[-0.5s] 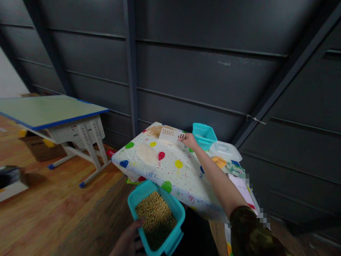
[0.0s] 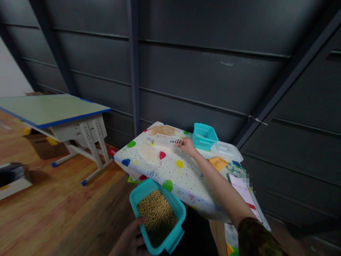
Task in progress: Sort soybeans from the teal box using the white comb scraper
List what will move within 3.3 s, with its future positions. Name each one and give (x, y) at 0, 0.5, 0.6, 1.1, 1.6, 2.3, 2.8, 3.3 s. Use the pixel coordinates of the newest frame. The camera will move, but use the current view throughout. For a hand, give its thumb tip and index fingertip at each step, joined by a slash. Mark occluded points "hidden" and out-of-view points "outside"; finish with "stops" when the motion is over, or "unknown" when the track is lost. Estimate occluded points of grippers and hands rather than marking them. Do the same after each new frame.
white comb scraper: (167, 142) (183, 142) (185, 143) (165, 148) (148, 151) (159, 143) (189, 151) (238, 178)
right hand: (176, 145)/(179, 147) (190, 146)/(192, 151) (193, 148)/(194, 153) (176, 156)/(173, 157) (159, 156)/(156, 157) (162, 154)/(160, 155) (198, 159)/(199, 158) (253, 183)/(250, 184)

